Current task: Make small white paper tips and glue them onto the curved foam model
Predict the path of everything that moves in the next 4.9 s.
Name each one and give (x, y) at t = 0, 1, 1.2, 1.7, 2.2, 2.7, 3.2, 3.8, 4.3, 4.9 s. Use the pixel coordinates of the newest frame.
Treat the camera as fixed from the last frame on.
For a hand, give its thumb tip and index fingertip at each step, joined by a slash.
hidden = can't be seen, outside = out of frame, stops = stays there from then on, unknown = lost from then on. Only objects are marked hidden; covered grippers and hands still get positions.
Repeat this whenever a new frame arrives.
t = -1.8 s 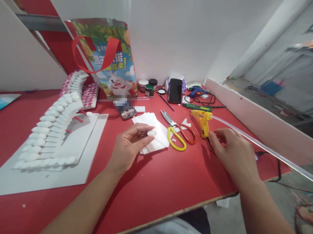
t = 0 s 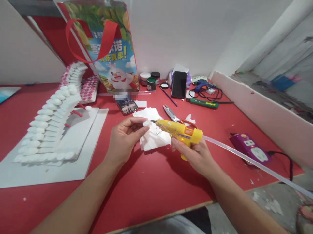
yellow hot glue gun: (182, 133) (182, 133) (181, 134) (184, 134) (197, 119) (179, 122) (178, 124) (180, 128) (177, 121) (173, 125)
left hand: (151, 126)/(145, 121) (151, 127)/(146, 120) (150, 126)/(146, 119) (152, 128)/(148, 121) (155, 129)/(150, 122) (154, 127)/(149, 122) (155, 129)/(150, 123) (155, 130)/(151, 126) (154, 129)/(149, 126) (153, 128)/(148, 125)
right hand: (173, 139)/(175, 150) (172, 139)/(177, 150) (172, 140)/(178, 152) (173, 141)/(178, 150) (179, 126)/(171, 122) (164, 127)/(161, 119) (162, 131)/(157, 125) (163, 133)/(161, 127) (164, 128)/(162, 128) (159, 134)/(158, 135)

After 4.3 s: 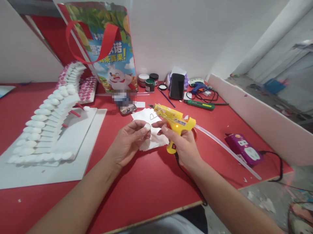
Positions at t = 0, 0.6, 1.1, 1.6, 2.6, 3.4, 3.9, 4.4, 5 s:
small white paper tip: (148, 127) (146, 126) (147, 128) (149, 129) (147, 124) (136, 119) (136, 119) (135, 118) (134, 117)
yellow hot glue gun: (175, 121) (171, 125) (175, 122) (178, 120) (181, 117) (169, 126) stops
left hand: (153, 129)/(148, 126) (152, 127)/(146, 126) (151, 130)/(146, 126) (154, 133)/(148, 126) (151, 126)/(146, 121) (138, 119)/(139, 121) (138, 119)/(139, 122) (139, 119)/(136, 121) (138, 118)/(136, 118)
right hand: (162, 128)/(161, 128) (158, 133)/(156, 135) (162, 129)/(160, 130) (165, 126)/(164, 127) (168, 123)/(168, 123) (159, 131)/(162, 141) (159, 132)/(162, 141) (159, 132)/(163, 142) (159, 132)/(165, 144)

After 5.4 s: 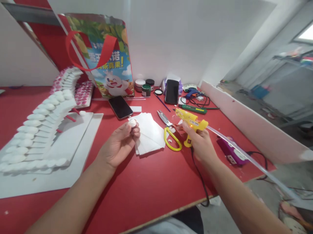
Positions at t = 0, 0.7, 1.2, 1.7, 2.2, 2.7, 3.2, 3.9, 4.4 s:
small white paper tip: (132, 123) (137, 126) (137, 123) (136, 123) (137, 121) (138, 119) (140, 125) (136, 124) (127, 106)
yellow hot glue gun: (192, 122) (197, 120) stops
left hand: (135, 125)/(134, 122) (140, 128)/(138, 127) (139, 125)/(137, 125) (137, 122)/(134, 125) (132, 118)/(132, 121) (127, 113)/(139, 120) (138, 125)/(139, 124) (136, 127)/(133, 123) (122, 119)/(128, 122)
right hand: (183, 122)/(179, 127) (190, 123)/(192, 124) (191, 147)/(200, 129) (138, 133)/(136, 130) (135, 125)/(135, 127) (144, 120)/(141, 122) (138, 127)/(142, 124) (139, 129)/(138, 125) (125, 106)/(129, 106)

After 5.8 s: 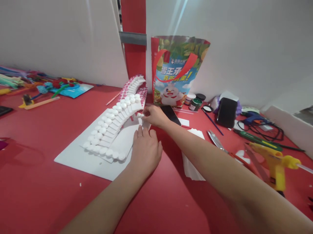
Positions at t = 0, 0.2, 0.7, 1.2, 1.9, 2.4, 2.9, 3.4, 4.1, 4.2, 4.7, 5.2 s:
left hand: (158, 141)/(154, 136) (158, 141)/(154, 136) (157, 140)/(154, 137) (157, 139)/(156, 135) (170, 141)/(167, 152) (144, 139)/(146, 129) (140, 129)/(142, 124) (139, 129)/(140, 124) (140, 128)/(140, 123) stops
right hand: (144, 117)/(143, 116) (143, 118)/(142, 117) (151, 112)/(147, 109) (153, 111)/(151, 110) (235, 146)/(231, 165) (143, 114)/(143, 113) (145, 116)/(143, 112) (143, 116)/(142, 115) (143, 117)/(143, 115) (142, 118)/(143, 112) (142, 116)/(142, 116) (143, 116)/(142, 116)

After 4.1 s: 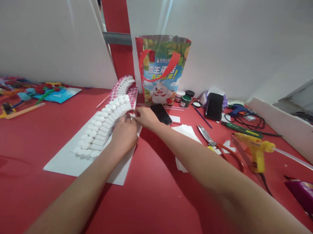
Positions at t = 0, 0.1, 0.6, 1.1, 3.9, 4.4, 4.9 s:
left hand: (132, 128)/(132, 122) (132, 128)/(132, 122) (131, 128)/(131, 121) (132, 127)/(133, 121) (170, 142)/(167, 149) (176, 128)/(174, 127) (183, 136)/(178, 152)
right hand: (134, 117)/(134, 115) (134, 117)/(134, 112) (133, 116)/(133, 115) (134, 116)/(133, 116) (210, 190)/(218, 204) (219, 131)/(214, 127) (207, 124)/(203, 110)

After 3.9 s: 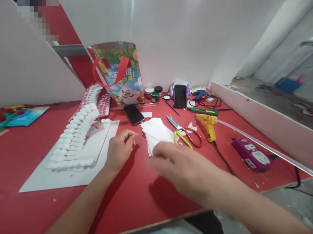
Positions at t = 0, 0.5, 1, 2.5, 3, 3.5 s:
black smartphone: (180, 96) (180, 96) (180, 96) (173, 87) (153, 110) (153, 115)
left hand: (137, 134)/(136, 141) (137, 122)/(139, 121) (143, 126)/(143, 140) (147, 128)/(144, 120) (156, 138)/(145, 118) (152, 134)/(147, 120)
right hand: (154, 159)/(162, 167) (167, 115)/(164, 114) (166, 112)/(162, 101) (165, 99)/(178, 91) (144, 125)/(161, 108) (157, 135)/(152, 111)

